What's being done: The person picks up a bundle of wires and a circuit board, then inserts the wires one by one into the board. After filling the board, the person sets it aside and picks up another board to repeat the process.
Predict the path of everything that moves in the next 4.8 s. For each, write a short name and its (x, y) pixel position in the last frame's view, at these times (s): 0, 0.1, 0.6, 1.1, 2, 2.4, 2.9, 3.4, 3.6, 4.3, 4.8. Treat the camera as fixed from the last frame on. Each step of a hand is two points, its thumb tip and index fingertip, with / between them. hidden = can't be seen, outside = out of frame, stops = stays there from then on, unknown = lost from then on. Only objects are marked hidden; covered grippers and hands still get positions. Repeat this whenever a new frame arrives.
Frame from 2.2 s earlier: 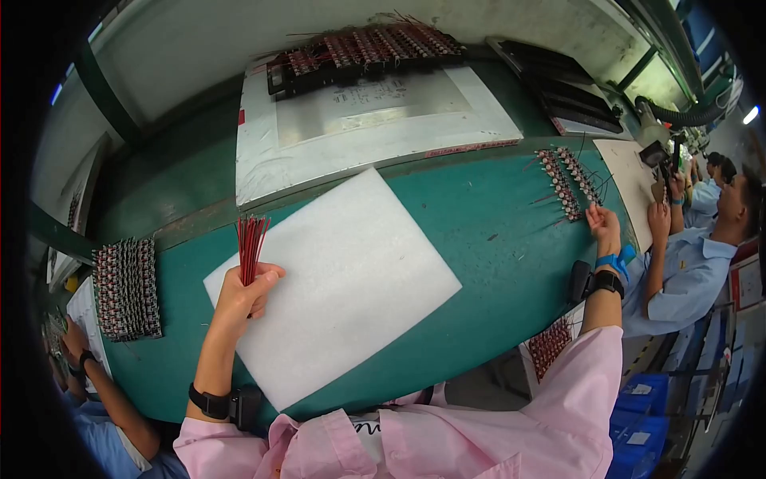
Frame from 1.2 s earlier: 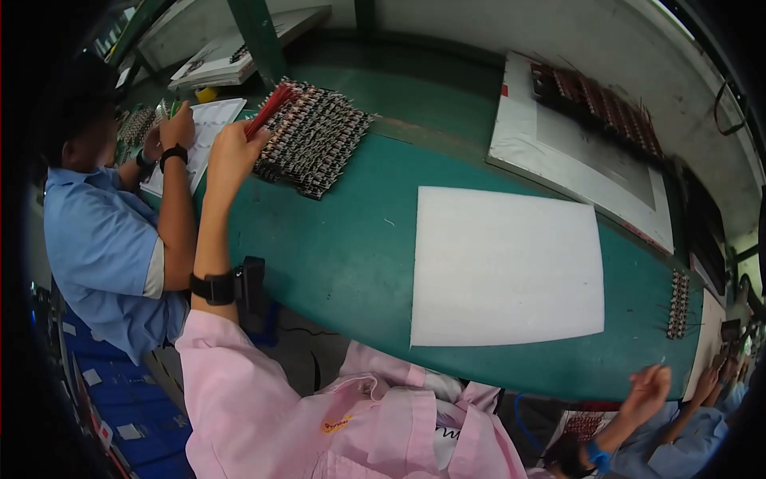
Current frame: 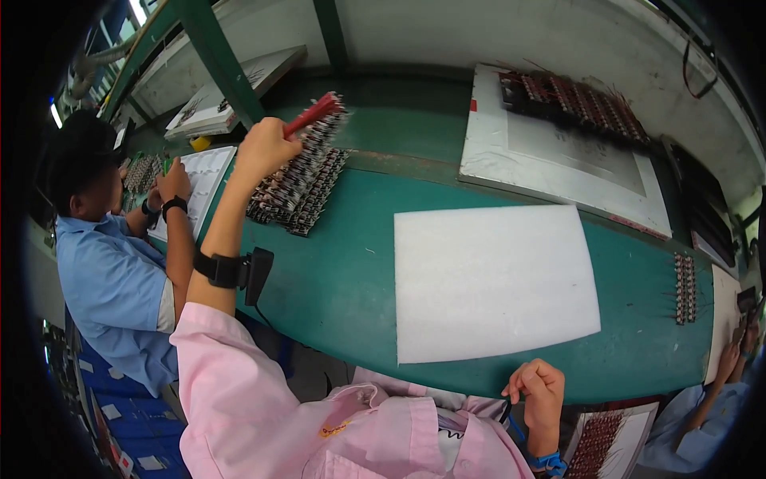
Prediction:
bundle of red and black wires: (305, 119) (360, 136) (454, 237) (425, 199) (476, 211) (498, 221) (490, 229) (471, 201) (495, 227) (534, 303) (529, 324)
circuit board strip: (299, 162) (361, 180) (467, 278) (465, 274) (465, 274) (465, 274) (465, 274) (465, 274) (465, 274) (460, 268) (459, 273)
single red and black wire: hidden hidden hidden hidden hidden hidden (508, 222) (559, 233) (568, 249) (577, 268) (599, 324)
left hand: (301, 144)/(289, 143) (357, 172)/(344, 172) (440, 258)/(426, 256) (419, 213)/(409, 209) (491, 205)/(511, 232) (513, 220)/(539, 243) (514, 236)/(527, 259) (487, 219)/(492, 244) (498, 246)/(493, 261) (512, 313)/(510, 309) (504, 320)/(507, 310)
right hand: (528, 369)/(522, 384) (527, 367)/(523, 384) (518, 352)/(523, 350) (571, 345)/(586, 326) (509, 276)/(508, 276) (506, 266)/(506, 273) (514, 278)/(516, 285) (541, 278)/(538, 286) (549, 286)/(546, 292) (527, 309)/(526, 306) (563, 333)/(560, 334)

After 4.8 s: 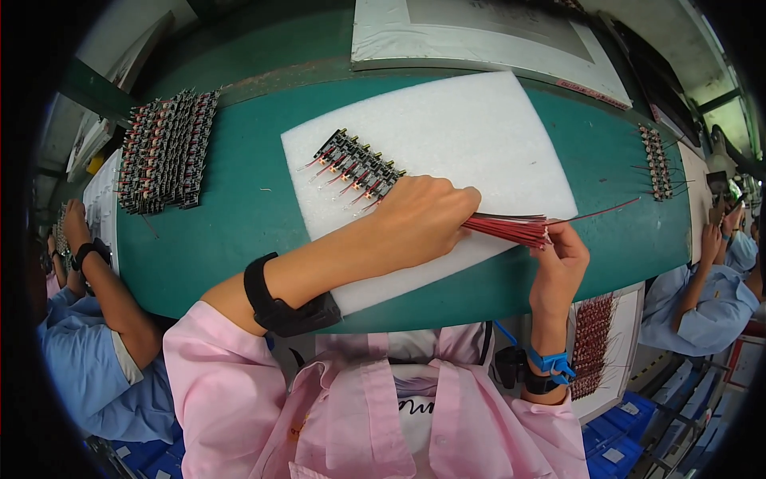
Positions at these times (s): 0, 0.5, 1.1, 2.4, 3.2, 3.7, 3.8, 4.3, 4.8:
bundle of red and black wires: (491, 225) (481, 202) (423, 160) (378, 112) (421, 114) (405, 114) (411, 108) (364, 74) (489, 159)
circuit board strip: (383, 182) (380, 178) (397, 194) (386, 182) stops
single red and black wire: (586, 216) (605, 236) (513, 166) (448, 211) (431, 262) stops
single red and black wire: hidden hidden hidden hidden (441, 98) (425, 124) (427, 134) (491, 157) (547, 178)
left hand: (458, 226)/(458, 213) (451, 204)/(447, 190) (422, 180)/(413, 178) (401, 137)/(399, 173) (441, 108)/(474, 131) (431, 117)/(455, 145) (431, 120)/(448, 147) (396, 84)/(391, 124) (492, 185)/(471, 194)
right hand: (537, 229)/(534, 231) (556, 237)/(552, 242) (471, 212)/(474, 211) (473, 226)/(471, 216) (446, 174)/(442, 175) (438, 174)/(443, 184) (437, 174)/(443, 184) (503, 220)/(505, 228) (519, 206)/(515, 210)

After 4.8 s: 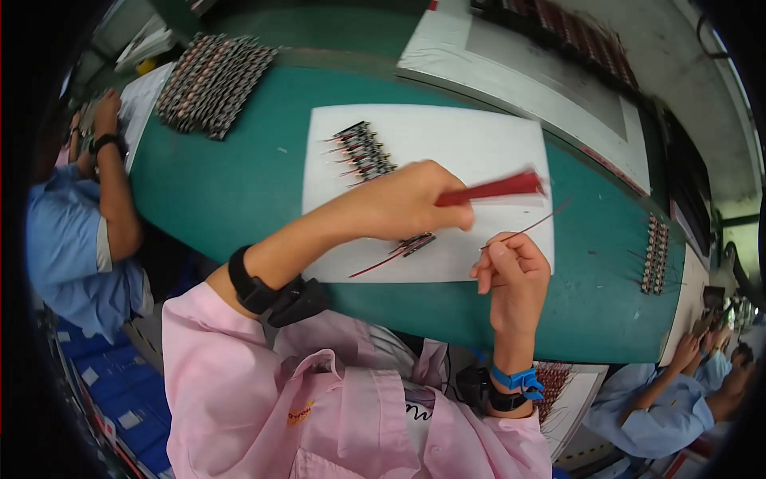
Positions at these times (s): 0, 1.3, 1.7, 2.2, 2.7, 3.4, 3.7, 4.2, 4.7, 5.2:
bundle of red and black wires: (479, 192) (450, 228) (449, 209) (425, 131) (428, 136) (431, 140) (432, 143) (425, 140) (386, 114) (421, 132)
circuit board strip: (379, 174) (370, 160) (370, 161) (376, 185) (379, 189) (384, 194) stops
single red and black wire: (530, 226) (474, 187) (495, 189) (487, 190) (488, 191) (490, 193) (491, 194) (485, 204) (421, 228) (371, 246)
left hand: (473, 214)/(453, 218) (412, 224)/(407, 218) (415, 221)/(405, 212) (424, 151)/(397, 177) (425, 156)/(401, 179) (424, 159)/(404, 180) (424, 161)/(402, 182) (424, 160)/(395, 181) (412, 116)/(412, 144) (438, 127)/(464, 157)
right hand: (495, 243)/(491, 246) (442, 231)/(443, 222) (442, 230)/(446, 229) (448, 229)/(457, 235) (449, 228)/(458, 235) unknown

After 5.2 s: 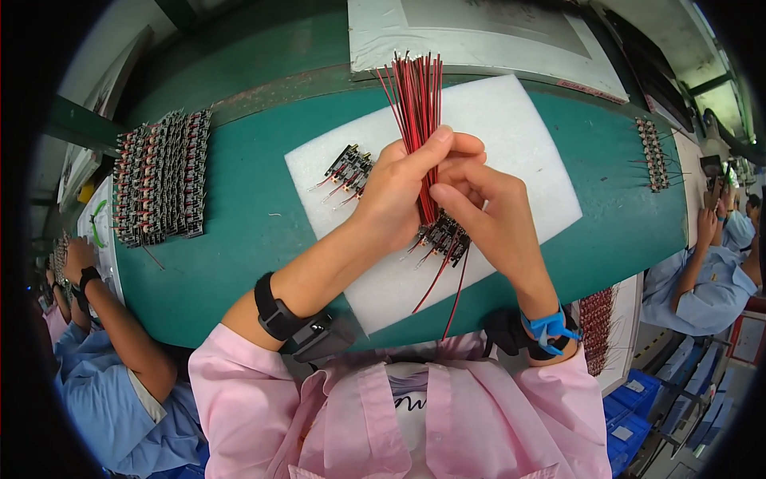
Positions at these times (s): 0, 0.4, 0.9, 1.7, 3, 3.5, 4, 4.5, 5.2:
bundle of red and black wires: (419, 134) (407, 138) (405, 135) (416, 118) (462, 185) (441, 174) (409, 134) (410, 132) (433, 156)
single red and black wire: hidden (455, 126) (464, 130) (528, 135) (522, 153) (510, 162) (508, 163) (509, 163) (508, 170)
left hand: (437, 124)/(472, 145) (429, 122)/(469, 140) (435, 128)/(464, 143) (438, 135)/(438, 159) (443, 203)/(435, 202) (438, 194)/(418, 197) (421, 157)/(392, 198) (422, 156)/(390, 197) (434, 175)/(407, 198)
right hand: (446, 191)/(447, 193) (459, 185)/(459, 195) (462, 177)/(457, 190) (513, 159)/(504, 162) (458, 198)/(460, 189) (468, 209)/(474, 209) stops

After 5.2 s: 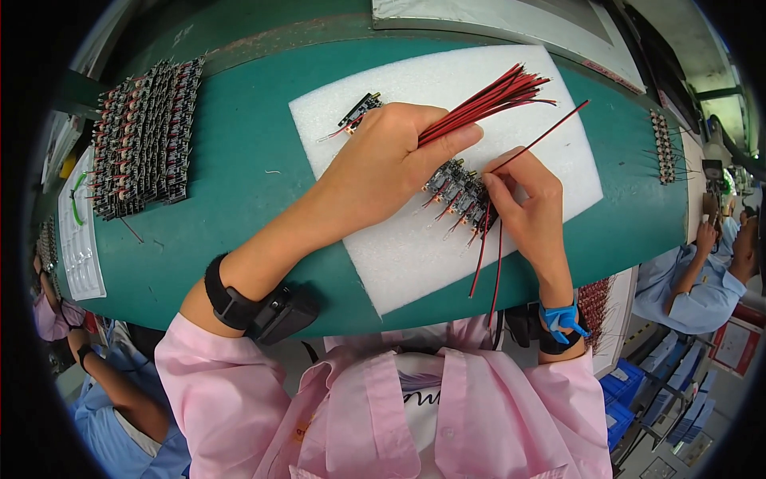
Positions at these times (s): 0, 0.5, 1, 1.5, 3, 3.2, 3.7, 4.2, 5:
bundle of red and black wires: (469, 111) (494, 125) (482, 123) (479, 124) (487, 132) (484, 129) (474, 143) (483, 164) (483, 157)
single red and black wire: (539, 139) (534, 126) (533, 124) (527, 121) (546, 140) (548, 137) (564, 149) (572, 138) (570, 138)
left hand: (471, 132)/(433, 158) (463, 144)/(455, 137) (464, 143)/(446, 147) (464, 142)/(441, 150) (458, 150)/(455, 134) (458, 152)/(454, 141) (478, 180)/(465, 178) (472, 191)/(463, 178) (474, 187)/(467, 175)

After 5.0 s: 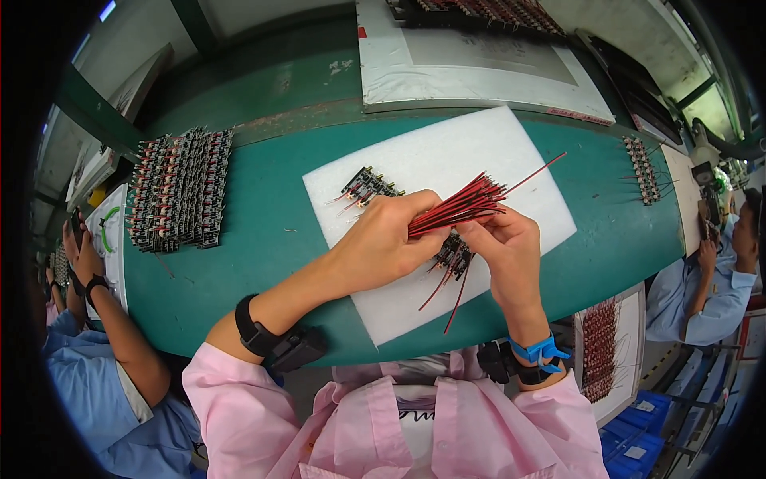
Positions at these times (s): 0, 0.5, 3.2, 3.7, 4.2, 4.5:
single red and black wire: (519, 183) (518, 184) (502, 175) (497, 176) (487, 178) (487, 188)
right hand: (462, 222)/(458, 217) (469, 219)/(465, 217) (465, 227)/(470, 229) (465, 228)/(470, 230) (466, 228)/(468, 225) (466, 233)/(466, 224)

